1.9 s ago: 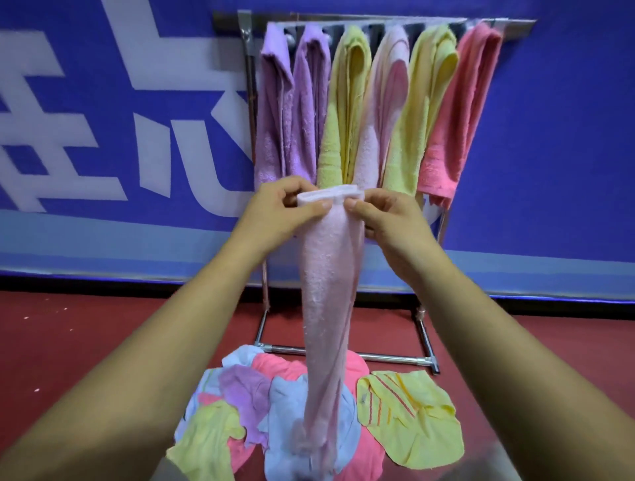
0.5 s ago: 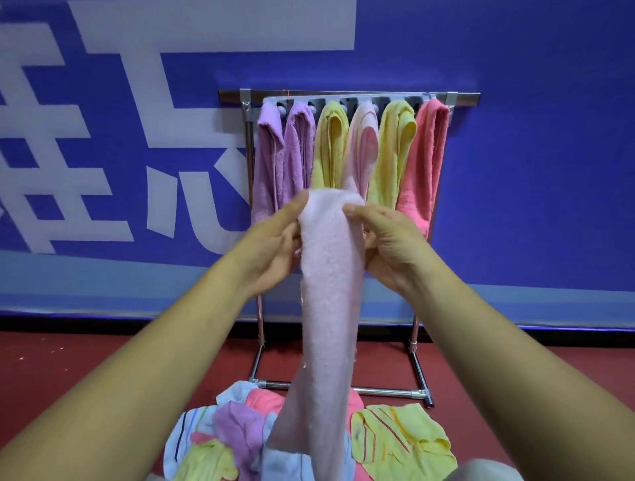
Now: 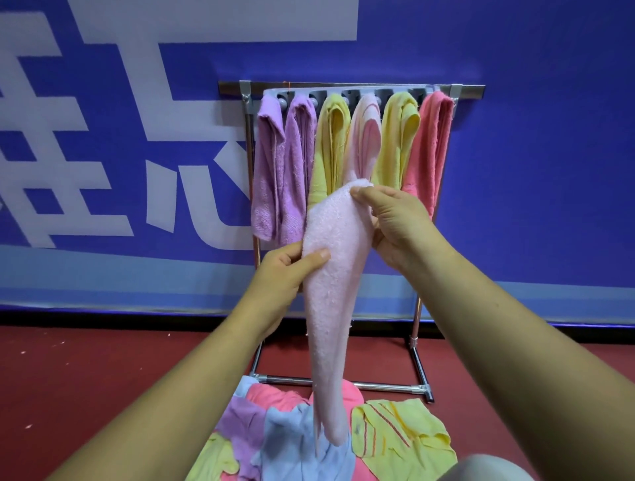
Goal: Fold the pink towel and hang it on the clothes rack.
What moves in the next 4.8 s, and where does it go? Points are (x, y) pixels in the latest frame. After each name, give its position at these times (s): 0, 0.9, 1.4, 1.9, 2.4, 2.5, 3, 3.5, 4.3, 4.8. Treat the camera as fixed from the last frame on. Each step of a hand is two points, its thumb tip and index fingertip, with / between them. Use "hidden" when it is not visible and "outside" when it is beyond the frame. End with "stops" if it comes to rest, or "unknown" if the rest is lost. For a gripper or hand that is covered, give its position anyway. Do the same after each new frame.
pale pink towel: (332, 293) (340, 329) (345, 313) (330, 345) (326, 317) (332, 326) (321, 319) (294, 275) (251, 175) (299, 174)
left hand: (325, 254)/(332, 248) (327, 228)/(337, 239) (352, 274)/(351, 267) (328, 250)/(330, 239) (320, 254)/(328, 243) (325, 254)/(334, 259) (322, 242)/(330, 236) (281, 160)/(296, 165) (251, 91)/(254, 90) (267, 107)/(265, 113)
right hand: (349, 192)/(356, 196) (351, 229)/(342, 231) (355, 220)/(348, 219) (350, 247)/(342, 256) (335, 251)/(329, 254) (337, 244)/(333, 246) (353, 228)/(355, 245) (297, 154)/(290, 181) (273, 79)/(279, 88) (290, 94)/(284, 90)

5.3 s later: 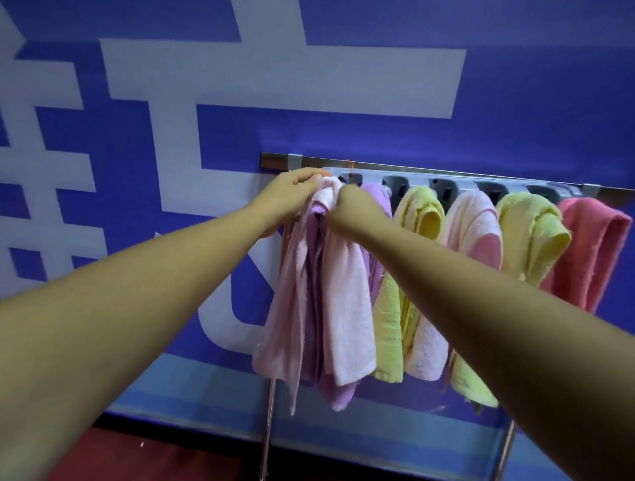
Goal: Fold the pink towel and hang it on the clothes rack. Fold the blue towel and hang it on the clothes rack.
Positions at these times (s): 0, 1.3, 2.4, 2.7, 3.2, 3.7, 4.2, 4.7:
pale pink towel: (343, 288) (329, 279) (351, 339) stops
left hand: (320, 179)/(334, 178) (326, 207)/(315, 206) outside outside outside outside outside outside
right hand: (329, 208)/(329, 214) (327, 236)/(311, 248) outside outside outside outside outside outside

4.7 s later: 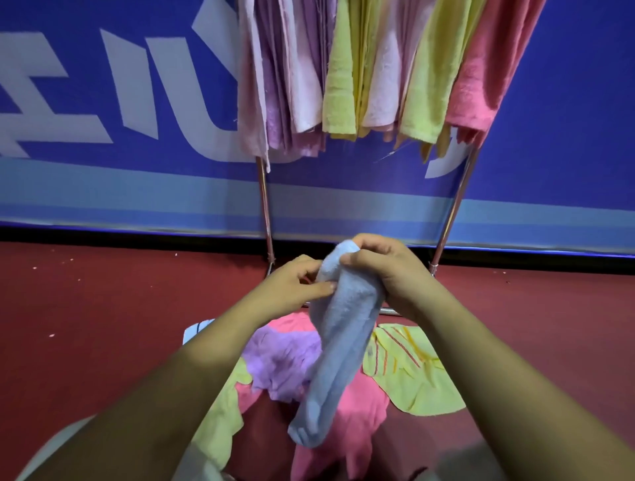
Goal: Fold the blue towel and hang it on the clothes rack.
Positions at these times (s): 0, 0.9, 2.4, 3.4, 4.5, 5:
light blue towel: (340, 332) (317, 335) (320, 343) (324, 313) (355, 189) (390, 220)
left hand: (339, 286)/(343, 272) (325, 274)/(324, 252) (322, 257)/(312, 272) (284, 236)/(288, 233) outside outside
right hand: (341, 259)/(347, 262) (324, 263)/(329, 271) (322, 278)/(326, 276) (372, 230)/(382, 235) outside (443, 8)/(440, 17)

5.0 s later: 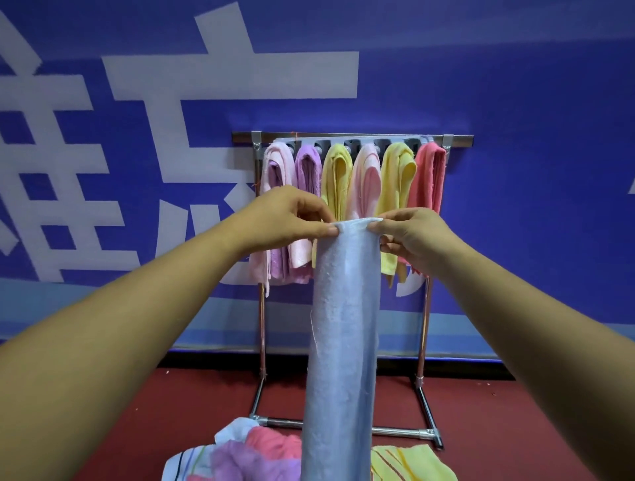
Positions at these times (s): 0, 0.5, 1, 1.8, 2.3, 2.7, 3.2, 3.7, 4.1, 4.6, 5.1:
light blue towel: (343, 342) (344, 345) (325, 350) (351, 344) (356, 332) (342, 336) (351, 345) (343, 337) (349, 363) (352, 357) (351, 357)
left hand: (338, 229)/(337, 232) (351, 234)/(344, 234) (353, 239)/(347, 241) (344, 249)/(336, 238) (360, 215)/(365, 211) (333, 219)/(335, 219) (345, 291)/(347, 288) (341, 238)/(341, 237) (338, 256)/(347, 268) (344, 265)/(347, 263) (346, 276)/(351, 276)
right hand: (371, 231)/(371, 231) (353, 234)/(355, 227) (348, 240)/(350, 235) (378, 240)/(382, 235) (365, 236)/(356, 236) (360, 260)/(353, 263) (367, 225)/(368, 229) (369, 258)/(357, 282) (362, 256)/(357, 255) (371, 252)/(364, 272) (353, 267)/(344, 268)

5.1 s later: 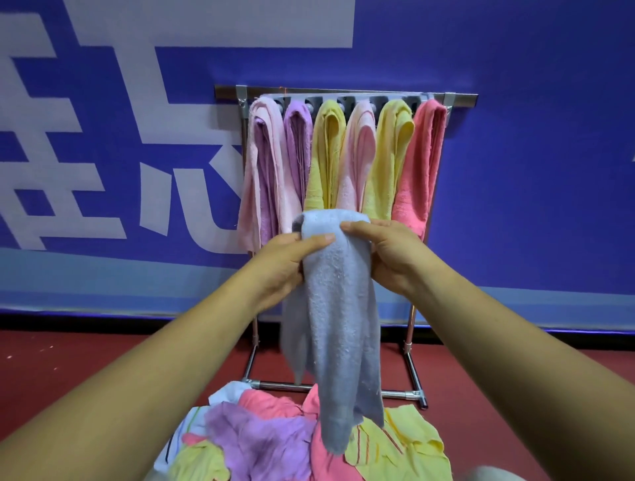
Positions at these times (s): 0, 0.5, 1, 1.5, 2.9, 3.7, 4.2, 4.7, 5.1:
light blue towel: (337, 322) (340, 302) (318, 279) (323, 210) (304, 201) (306, 202) (306, 198) (304, 193) (303, 191)
left hand: (334, 239)/(339, 240) (333, 231)/(339, 223) (323, 170)/(337, 168) (303, 108)/(303, 111) (295, 93)/(299, 101) (294, 110)/(301, 120) (299, 144)/(302, 155) (303, 183)/(295, 177) (298, 182)/(290, 176)
right hand: (341, 230)/(332, 231) (364, 220)/(360, 219) (328, 157)/(312, 175) (318, 116)/(327, 119) (298, 88)/(294, 112) (314, 108)/(296, 120) (315, 138)/(298, 146) (318, 160)/(300, 167) (322, 178)/(302, 186)

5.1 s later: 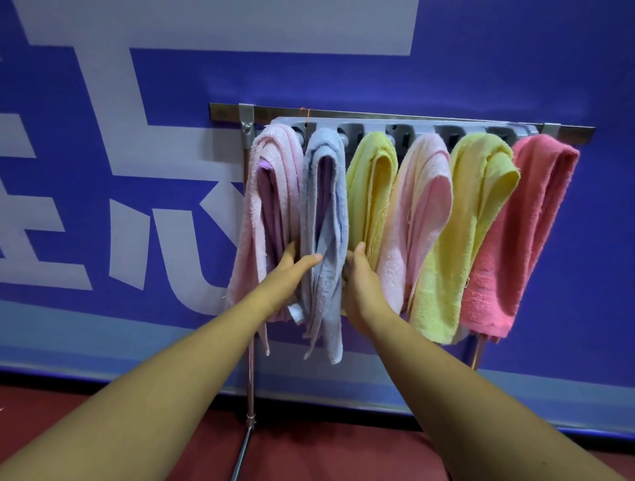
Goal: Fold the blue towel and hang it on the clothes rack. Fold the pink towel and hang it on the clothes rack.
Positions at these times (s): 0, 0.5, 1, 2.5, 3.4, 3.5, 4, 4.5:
light blue towel: (322, 238) (328, 351) stops
left hand: (322, 251)/(308, 233) (288, 341)/(287, 344) outside outside outside outside outside outside
right hand: (357, 242)/(326, 250) (360, 338)/(356, 342) outside outside outside outside outside outside

